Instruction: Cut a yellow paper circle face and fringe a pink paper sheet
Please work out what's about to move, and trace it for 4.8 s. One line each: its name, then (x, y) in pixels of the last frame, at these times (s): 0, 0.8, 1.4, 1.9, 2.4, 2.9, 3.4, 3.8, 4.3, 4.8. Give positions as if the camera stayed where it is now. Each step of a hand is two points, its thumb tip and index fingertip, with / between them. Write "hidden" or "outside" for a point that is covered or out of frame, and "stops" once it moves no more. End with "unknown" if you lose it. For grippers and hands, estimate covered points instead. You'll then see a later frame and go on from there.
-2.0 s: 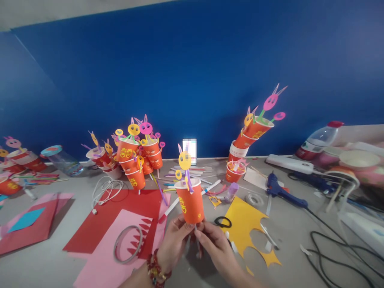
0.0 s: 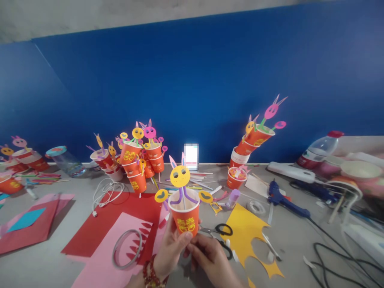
red paper cup puppet with yellow bunny face and purple arms: (185, 213) (181, 210) (182, 209) (182, 208) (194, 205) (196, 204) (187, 206) (188, 207) (192, 217) (196, 217)
left hand: (190, 231)/(191, 211) (184, 227)/(188, 210) (185, 223)/(186, 204) (186, 223)/(186, 206) (201, 232)/(199, 214) (195, 224)/(194, 209) (189, 217)/(186, 195) (189, 219)/(183, 196) (191, 240)/(178, 208) (194, 239)/(182, 207)
right hand: (188, 243)/(188, 257) (186, 247)/(188, 261) (185, 246)/(188, 260) (186, 244)/(187, 257) (194, 234)/(192, 246) (195, 230)/(190, 236) unknown

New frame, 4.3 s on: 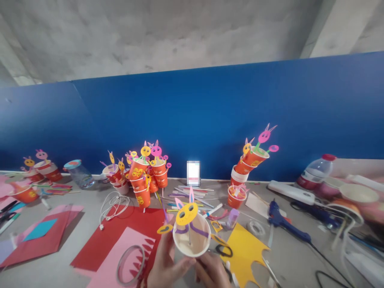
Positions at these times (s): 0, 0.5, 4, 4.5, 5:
red paper cup puppet with yellow bunny face and purple arms: (192, 235) (196, 236) (116, 191) (156, 191) (181, 193)
left hand: (190, 258)/(180, 226) (193, 257)/(183, 225) (122, 198)/(111, 191) (159, 201)/(149, 189) (182, 203)/(173, 188)

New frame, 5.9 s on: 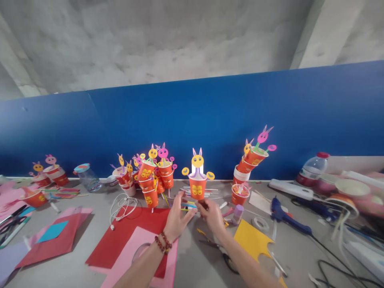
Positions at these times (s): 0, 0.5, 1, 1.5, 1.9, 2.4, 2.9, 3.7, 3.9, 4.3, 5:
red paper cup puppet with yellow bunny face and purple arms: (197, 186) (193, 169) (192, 169) (186, 170) stops
left hand: (194, 209)/(187, 194) (192, 196)/(191, 188) (196, 200)/(194, 193) (190, 214)/(189, 201) (189, 214)/(188, 202) (189, 215)/(188, 203) (188, 213)/(187, 202) (208, 257)/(208, 239) (212, 266)/(218, 250) (222, 282)/(230, 260) (226, 286)/(233, 261)
right hand: (196, 202)/(196, 205) (192, 181)/(191, 185) (192, 180)/(191, 183) (185, 181)/(186, 180) (185, 184)/(187, 181) (187, 185)/(188, 183) (187, 185)/(188, 182) (198, 232)/(196, 224) (203, 247)/(205, 231) (206, 253)/(209, 254) (231, 251)/(229, 263)

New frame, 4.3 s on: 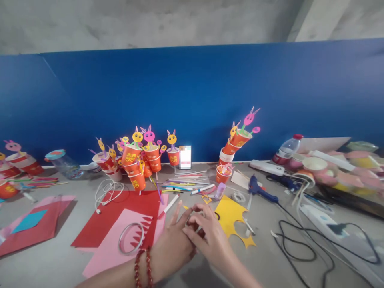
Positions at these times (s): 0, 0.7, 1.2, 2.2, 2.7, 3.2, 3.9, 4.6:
black-handled scissors: (198, 216) (198, 216) (198, 216) (198, 216) (198, 216) (198, 216) (204, 220) (213, 218)
left hand: (202, 246)/(210, 229) (205, 249)/(212, 229) (205, 246)/(213, 234) (206, 269)/(209, 250) unknown
right hand: (189, 225)/(191, 226) (211, 221)/(209, 231) (218, 205)/(216, 218) (187, 273)/(175, 229) (176, 277)/(167, 238) (179, 282)/(175, 239) (213, 225)/(211, 220) (224, 220)/(220, 219)

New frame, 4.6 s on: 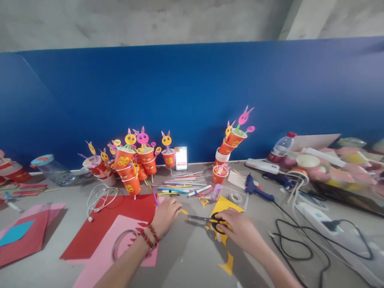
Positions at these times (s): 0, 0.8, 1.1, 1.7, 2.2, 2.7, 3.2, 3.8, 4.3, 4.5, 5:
black-handled scissors: (210, 221) (244, 231) (245, 234) (245, 231) (281, 239) (245, 241) (244, 234) stops
yellow paper sheet with cutouts: (226, 210) (226, 210) (226, 210) (234, 221) (242, 206) (181, 194) (166, 198) hidden hidden hidden (164, 245)
left hand: (179, 208)/(183, 209) (187, 209)/(191, 213) (198, 213)/(199, 214) (216, 221)/(219, 217) (210, 211)/(213, 211) (170, 211)/(167, 206) (164, 216)/(161, 211) (174, 223)/(175, 226) unknown
right hand: (221, 222)/(217, 222) (250, 241)/(247, 233) (252, 243)/(248, 237) (251, 241)/(247, 234) (279, 253)/(279, 242) (253, 253)/(251, 248) (251, 244)/(248, 242) (193, 216)/(191, 232) (192, 232)/(186, 234) unknown

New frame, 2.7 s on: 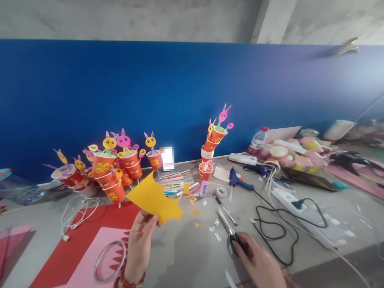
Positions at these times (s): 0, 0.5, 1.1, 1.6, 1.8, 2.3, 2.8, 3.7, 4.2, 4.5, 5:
yellow paper sheet with cutouts: (154, 199) (137, 206) hidden hidden hidden (125, 267) (129, 266) (134, 256) (142, 251) (150, 253) (159, 255)
small yellow paper scrap: hidden hidden hidden hidden hidden hidden hidden (190, 245) (200, 227) (207, 216) (204, 159)
left hand: (156, 215)/(153, 209) (150, 220)/(147, 216) (160, 227)/(163, 229) unknown
right hand: (237, 241)/(236, 236) (235, 233)/(233, 231) (179, 217)/(178, 232) (179, 233)/(173, 236) unknown

